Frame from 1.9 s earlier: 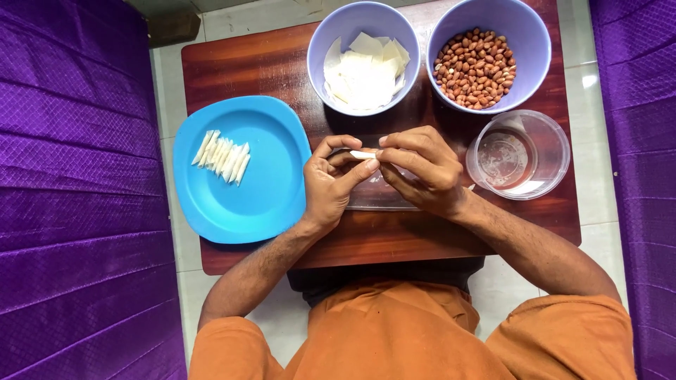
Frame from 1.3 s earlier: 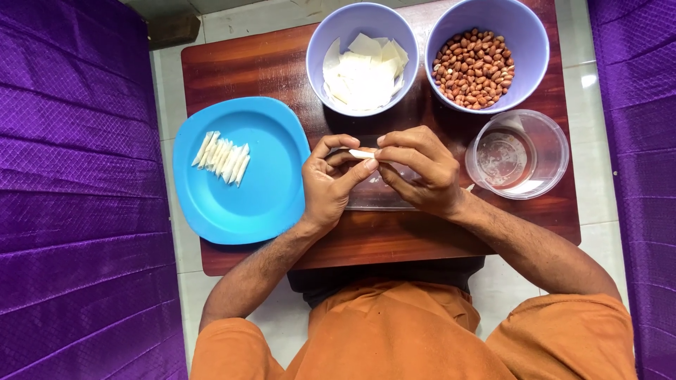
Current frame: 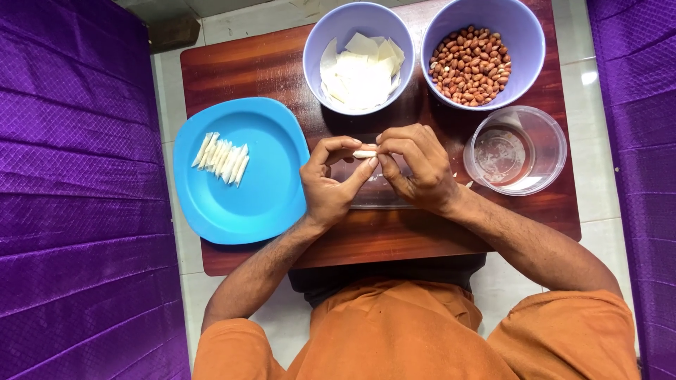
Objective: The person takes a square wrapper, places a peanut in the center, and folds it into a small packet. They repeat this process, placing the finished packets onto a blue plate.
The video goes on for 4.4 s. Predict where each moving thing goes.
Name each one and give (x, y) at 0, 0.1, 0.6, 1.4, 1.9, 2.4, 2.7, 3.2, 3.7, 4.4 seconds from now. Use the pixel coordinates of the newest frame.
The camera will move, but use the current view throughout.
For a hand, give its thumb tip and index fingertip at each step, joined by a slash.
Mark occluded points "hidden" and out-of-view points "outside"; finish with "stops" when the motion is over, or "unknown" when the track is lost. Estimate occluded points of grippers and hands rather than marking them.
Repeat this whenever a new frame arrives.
rolled white wrapper packet: (367, 154) (365, 153) (365, 152) (364, 155) (364, 153) (362, 153) (366, 155) (372, 152) (371, 152) (378, 144)
left hand: (375, 160)/(357, 146) (375, 160)/(357, 146) (377, 163)/(355, 141) (381, 164)/(361, 144) (376, 161)/(357, 143) (379, 161)/(363, 141) (380, 162)/(369, 146) stops
right hand: (379, 150)/(379, 147) (379, 151)/(378, 148) (378, 149)/(376, 151) (383, 149)/(378, 152) (373, 152)/(377, 138) (376, 151)/(376, 151) (377, 149)/(380, 145) (377, 150)/(381, 131) (374, 155)/(378, 129) (383, 152)/(381, 149)

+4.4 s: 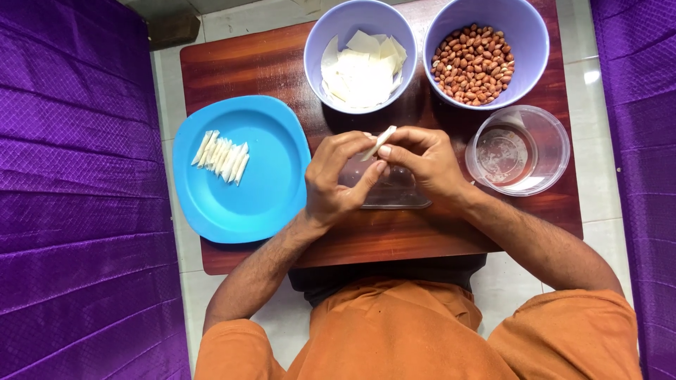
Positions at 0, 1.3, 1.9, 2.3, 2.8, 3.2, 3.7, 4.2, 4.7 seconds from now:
rolled white wrapper packet: (379, 142) (377, 152) (377, 160) (379, 162) (377, 156) (373, 156) (373, 149) (364, 154) (363, 155)
left hand: (381, 158)/(372, 141) (378, 162)/(368, 132) (369, 162)/(379, 155) (371, 159)/(382, 152) (371, 158)/(378, 147) (369, 163)/(368, 145) (362, 150)/(354, 129) (368, 160)/(359, 135) (371, 162)/(362, 139)
right hand: (384, 151)/(383, 147) (388, 155)/(379, 154) (377, 165)/(372, 164) (378, 163)/(375, 163) (376, 163)/(376, 158) (377, 161)/(377, 150) (376, 161)/(376, 138) (379, 154)/(374, 146) (376, 156)/(373, 147)

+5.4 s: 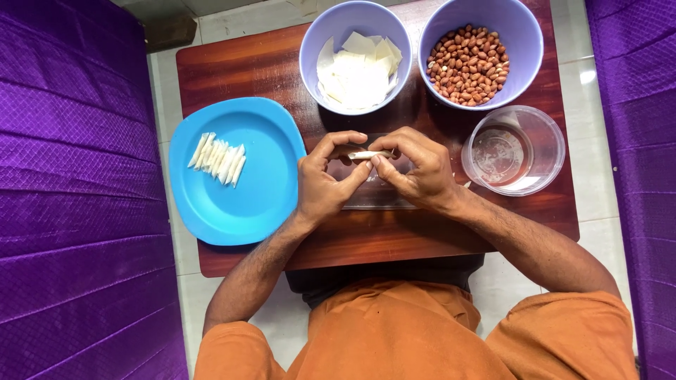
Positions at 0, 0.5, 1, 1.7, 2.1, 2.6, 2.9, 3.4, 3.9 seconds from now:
rolled white wrapper packet: (367, 155) (364, 155) (365, 155) (362, 161) (316, 183) (248, 210) (245, 197) (234, 182) (231, 179)
left hand: (370, 164)/(363, 140) (367, 161)/(361, 141) (367, 160)/(359, 140) (369, 169)/(362, 152) (319, 189)/(315, 174) (246, 216)/(243, 211) (241, 203)/(238, 203) (233, 192)/(227, 193) (230, 188)/(223, 191)
right hand: (374, 155)/(373, 149) (375, 156)/(372, 149) (374, 156)/(368, 148) (371, 162)/(369, 154) (328, 182)/(322, 177) (259, 205)/(253, 205) (258, 190)/(254, 188) (244, 177)/(240, 171) (241, 171)/(240, 166)

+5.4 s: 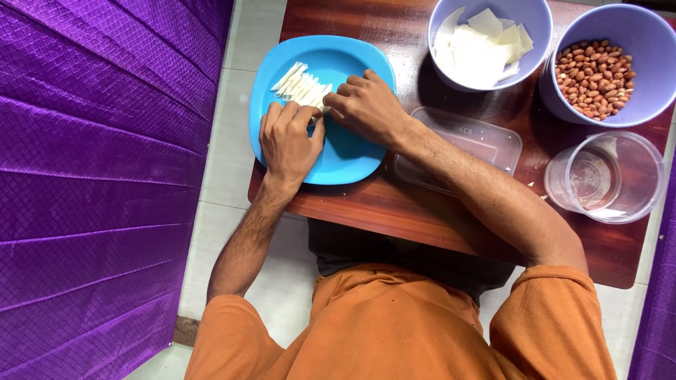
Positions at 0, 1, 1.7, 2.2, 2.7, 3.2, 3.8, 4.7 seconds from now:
thin white square wrapper: hidden hidden hidden (490, 34) (511, 35) (523, 37) (521, 35) (491, 31)
left hand: (317, 119)/(314, 114) (464, 84)/(467, 70) (457, 84)/(461, 80) (481, 47)/(500, 26) (480, 64)/(515, 16) (504, 51)/(509, 41) (493, 45)/(501, 31) (484, 29)/(483, 25)
right hand: (331, 107)/(331, 99) (510, 29)/(515, 16) (535, 49)/(521, 41) (520, 85)/(513, 57) (532, 49)/(534, 37) (540, 38)/(542, 20) (549, 26)/(547, 26) (460, 110)/(451, 72)

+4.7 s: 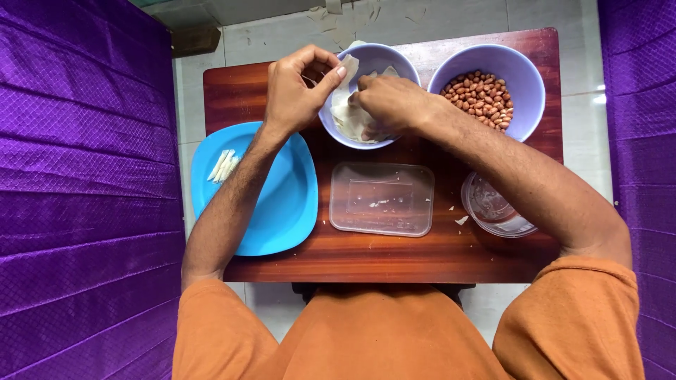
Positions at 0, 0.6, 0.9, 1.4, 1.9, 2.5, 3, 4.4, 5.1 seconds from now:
thin white square wrapper: (348, 72) (355, 90) hidden hidden hidden hidden hidden hidden hidden
thin white square wrapper: hidden (380, 85) (380, 83) (363, 83) (379, 118) (383, 151) (390, 170) (393, 196) (398, 194)
left hand: (341, 72)/(339, 69) (343, 85)/(343, 68) (368, 124)/(355, 69) (353, 94)/(345, 45) (371, 141)/(371, 101) (368, 153)/(368, 150) (381, 182)/(379, 171) (381, 183)/(377, 165) (380, 180)/(374, 158)
right hand: (369, 135)/(351, 104) (392, 86)/(388, 88) (388, 80)/(387, 71) (378, 100)/(369, 70) (389, 143)/(384, 129) (406, 156)/(390, 137) (398, 177)/(401, 155) (394, 188)/(396, 177) (411, 169)/(405, 173)

